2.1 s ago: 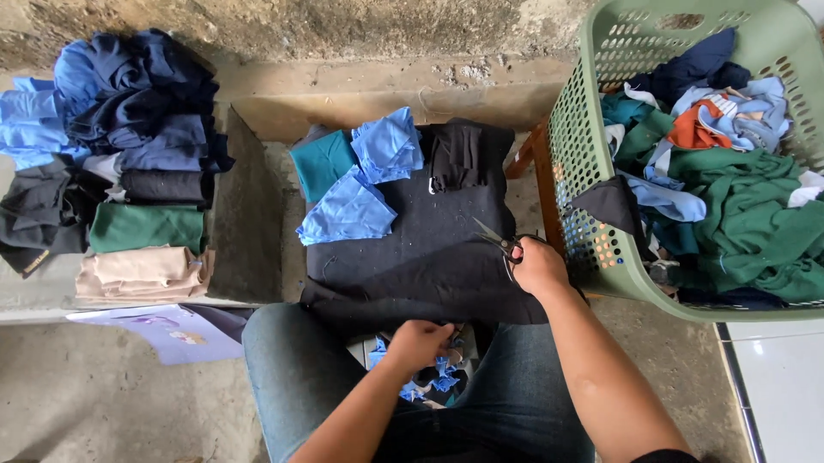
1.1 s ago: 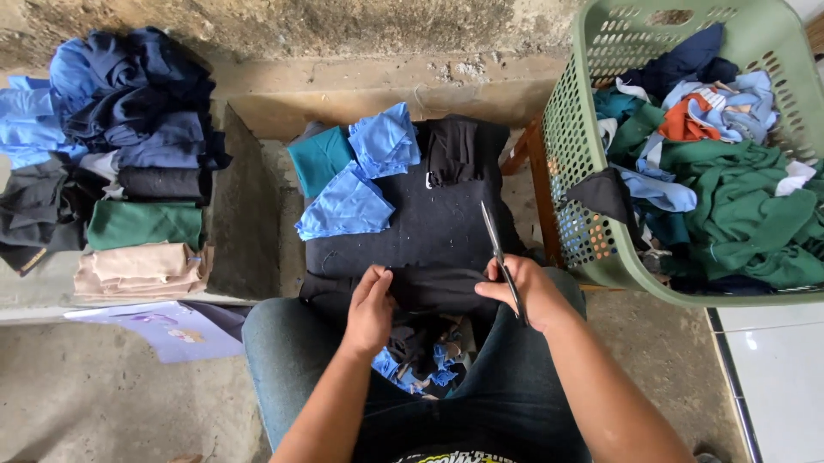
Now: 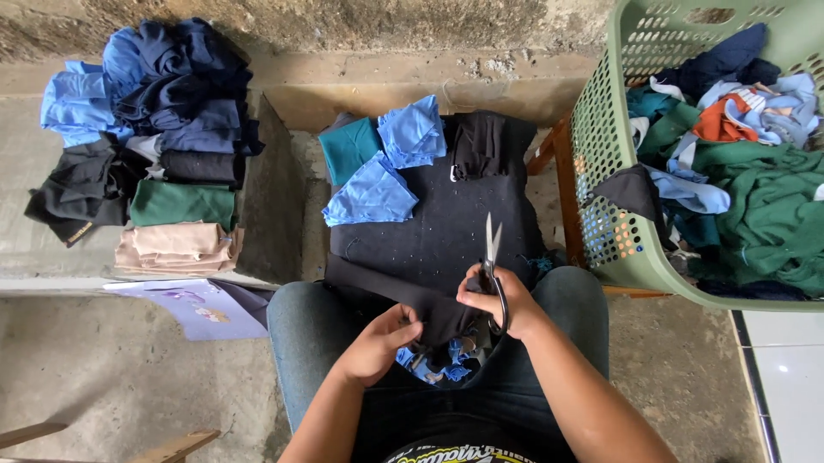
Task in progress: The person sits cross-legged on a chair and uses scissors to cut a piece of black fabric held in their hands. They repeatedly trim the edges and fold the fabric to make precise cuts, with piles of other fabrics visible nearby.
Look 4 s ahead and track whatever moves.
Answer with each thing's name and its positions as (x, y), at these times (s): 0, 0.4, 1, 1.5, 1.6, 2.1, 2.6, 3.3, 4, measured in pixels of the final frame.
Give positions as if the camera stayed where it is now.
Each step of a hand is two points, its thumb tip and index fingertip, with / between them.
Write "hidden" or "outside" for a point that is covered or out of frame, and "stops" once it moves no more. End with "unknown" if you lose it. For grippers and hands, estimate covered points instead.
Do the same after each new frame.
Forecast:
black-handled scissors: (491, 269) (490, 293) (477, 278) (507, 267) (508, 267) (501, 274) (507, 274) (502, 320) (481, 329)
black fabric piece: (418, 306) (422, 310) (429, 295) (441, 306) (440, 304) (438, 307) (435, 307) (419, 320) (419, 320)
left hand: (420, 326)/(413, 326) (424, 311)/(418, 285) (420, 307)/(434, 269) (421, 306)/(414, 264) (411, 299)/(405, 261) (432, 329)/(435, 314) (432, 340)/(438, 316) (397, 331)/(422, 289) (372, 293)/(435, 289)
right hand: (461, 298)/(468, 288) (466, 331)/(474, 317) (449, 301)/(459, 291) (462, 290)/(478, 283) (466, 289)/(480, 283) (460, 297)/(468, 285) (477, 292)/(475, 287) (503, 371)/(497, 328) (484, 386)/(478, 340)

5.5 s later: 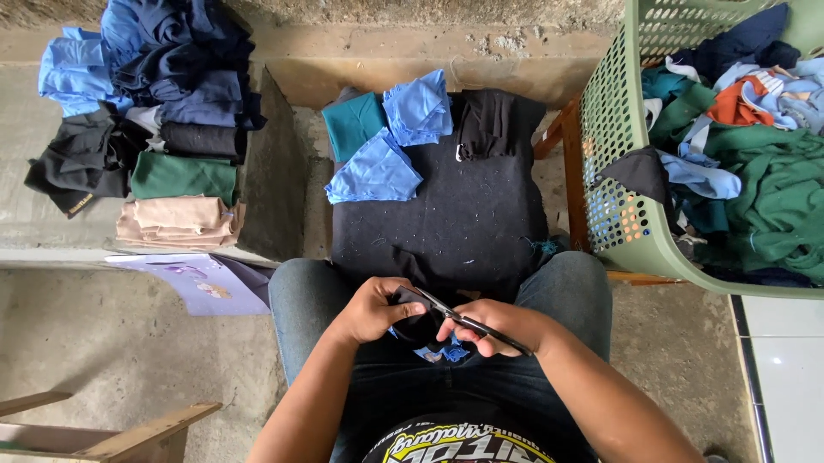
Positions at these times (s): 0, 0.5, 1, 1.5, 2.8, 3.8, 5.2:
black-handled scissors: (461, 320) (451, 325) (461, 302) (479, 268) (541, 227) (582, 233) (463, 291)
black fabric piece: (416, 314) (421, 310) (422, 304) (435, 323) (399, 312) (400, 318) (367, 301)
left hand: (429, 311)/(425, 308) (420, 302)/(417, 307) (422, 309)/(416, 312) (452, 375)/(452, 357) (407, 301)/(411, 284) (409, 302)/(413, 286) (365, 281)/(367, 260)
right hand: (486, 354)/(445, 339) (468, 355)/(454, 353) (443, 324)/(455, 331) (462, 281)/(450, 278) (529, 251)/(547, 252) (555, 234)/(565, 229) (457, 314)/(470, 306)

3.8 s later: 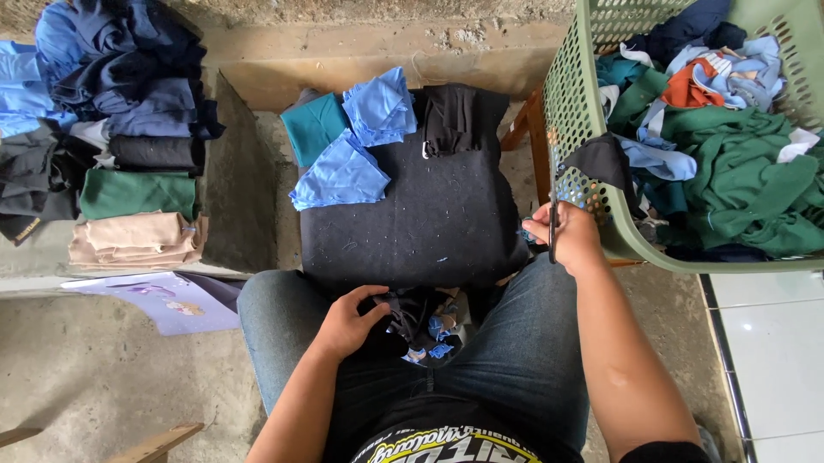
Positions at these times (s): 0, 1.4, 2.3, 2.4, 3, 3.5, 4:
black-handled scissors: (552, 221) (440, 289) (457, 212) stops
black fabric piece: (377, 322) (342, 308) (352, 313) (353, 311) (364, 309) (391, 287) (404, 267)
left hand: (386, 305)/(389, 288) (339, 288)/(339, 266) (354, 298)/(360, 275) (354, 297)/(360, 275) (372, 294)/(380, 272) (364, 269)/(353, 228) (361, 268)/(369, 274)
right hand: (526, 224)/(535, 218) (435, 312)/(448, 303) (464, 232)/(480, 229) (462, 232)/(479, 231) (453, 236)/(470, 213) (408, 279)/(402, 270) (420, 272)/(417, 252)

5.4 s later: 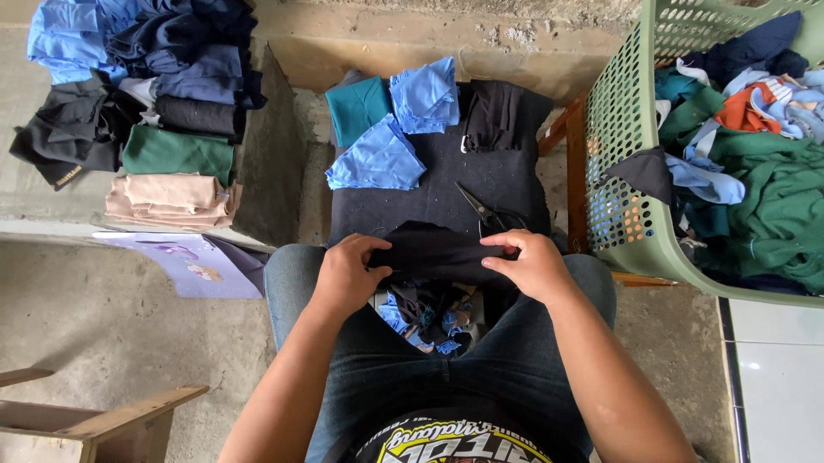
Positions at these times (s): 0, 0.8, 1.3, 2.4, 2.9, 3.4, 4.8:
black fabric piece: (435, 255) (440, 265) (444, 263) (440, 264) (437, 268) (440, 277) (440, 279)
left hand: (386, 270)/(386, 246) (395, 260)/(398, 246) (391, 243)/(399, 234) (391, 257)/(396, 240) (402, 281)/(402, 262) (404, 281)/(407, 277) (410, 283)/(414, 273)
right hand: (484, 264)/(483, 242) (492, 265)/(491, 255) (501, 258)/(499, 247) (492, 264)/(495, 237) (476, 289)/(474, 262) (478, 282)/(479, 277) (474, 281)/(471, 263)

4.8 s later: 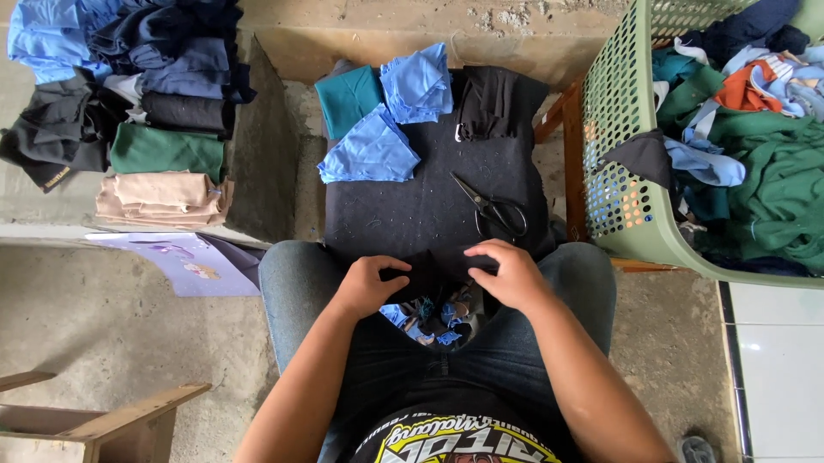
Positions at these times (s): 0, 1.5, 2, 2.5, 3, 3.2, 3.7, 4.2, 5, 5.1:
black fabric piece: (435, 271) (441, 287) (429, 282) (421, 279) (427, 277) (426, 276) (411, 277) stops
left hand: (405, 276)/(409, 265) (455, 300)/(446, 298) (444, 285)/(437, 287) (433, 276)/(428, 281) (435, 283)/(427, 280) (437, 288)/(429, 280) (421, 274)/(418, 261) (410, 279)/(408, 257) (418, 267)/(408, 256) (416, 265)/(408, 255)
right hand: (470, 272)/(467, 253) (458, 296)/(448, 241) (457, 256)/(456, 231) (431, 278)/(435, 276) (449, 266)/(461, 266) (449, 268)/(451, 262) (495, 229)/(510, 211) (491, 224)/(504, 207) (429, 274)/(439, 269) (426, 276)/(433, 262)

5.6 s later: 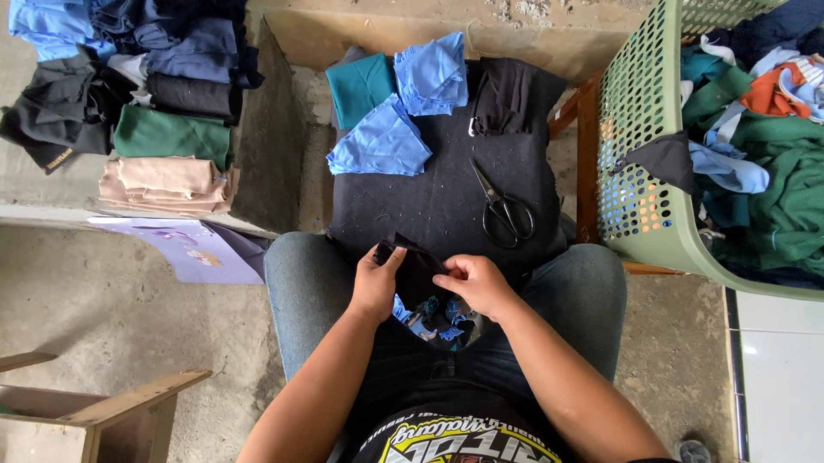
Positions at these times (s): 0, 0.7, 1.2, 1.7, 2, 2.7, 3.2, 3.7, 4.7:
black-handled scissors: (497, 201) (497, 201) (492, 199) (517, 235) (508, 249) (485, 232) (481, 238) (484, 237) (518, 222)
black fabric piece: (413, 270) (425, 229) (434, 225) (433, 235) (431, 238) (433, 239) (434, 243) (435, 254) (403, 194)
left hand: (406, 247)/(407, 248) (409, 226)/(410, 215) (439, 228)/(449, 220) (437, 232)/(441, 226) (430, 231)/(433, 229) (443, 249)/(434, 243) (441, 259)/(453, 239) (442, 236)/(415, 247) (442, 246)/(455, 228)
right hand: (435, 279)/(438, 270) (447, 243)/(461, 242) (495, 230)/(511, 210) (501, 270)/(519, 238) (505, 282)/(519, 260) (447, 239)/(467, 247) (447, 236)/(453, 258) (448, 266)/(459, 254) (501, 232)/(500, 237)

